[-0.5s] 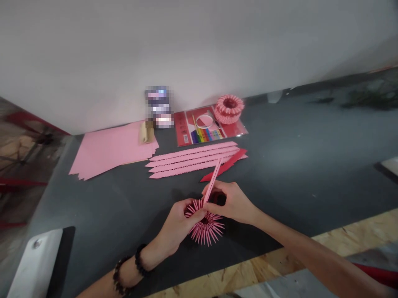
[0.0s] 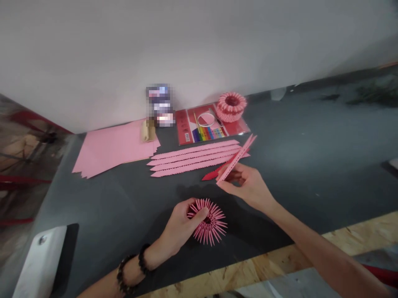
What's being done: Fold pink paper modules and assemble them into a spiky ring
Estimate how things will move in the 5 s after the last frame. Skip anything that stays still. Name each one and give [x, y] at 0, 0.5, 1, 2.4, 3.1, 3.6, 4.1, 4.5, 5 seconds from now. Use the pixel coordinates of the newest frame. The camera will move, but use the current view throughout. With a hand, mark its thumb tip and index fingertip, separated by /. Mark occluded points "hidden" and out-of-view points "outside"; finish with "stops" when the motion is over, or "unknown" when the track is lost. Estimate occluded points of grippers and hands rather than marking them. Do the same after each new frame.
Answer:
spiky pink paper ring: [208, 221] [204, 215] [206, 219] [207, 220] [206, 215] [202, 205] [199, 207] [196, 204] [196, 206]
strip of stacked pink paper modules: [236, 159] [227, 170] [228, 173] [218, 185] [221, 179] [227, 174] [225, 178] [238, 169] [241, 171]
left hand: [210, 207]/[208, 209] [204, 202]/[205, 200] [208, 210]/[203, 202] [211, 215]/[209, 200] [205, 207]/[204, 194] [206, 207]/[205, 193] [202, 204]/[197, 195] [200, 202]/[194, 193] [201, 202]/[194, 194]
right hand: [216, 187]/[218, 180] [212, 191]/[212, 183] [210, 195]/[210, 185] [208, 199]/[210, 203] [208, 194]/[211, 197] [212, 188]/[219, 195] [213, 188]/[213, 193] [225, 181]/[225, 188] [217, 187]/[220, 186]

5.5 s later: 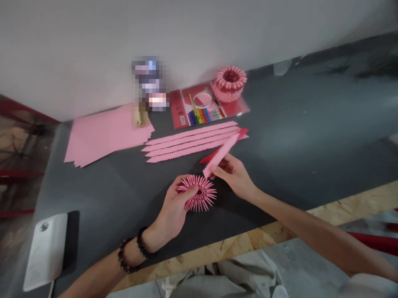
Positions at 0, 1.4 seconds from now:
spiky pink paper ring: [197, 192] [189, 180]
strip of stacked pink paper modules: [221, 154] [234, 157]
left hand: [200, 183]/[195, 179] [187, 180]/[187, 177]
right hand: [211, 167]/[211, 165] [215, 165]/[219, 162]

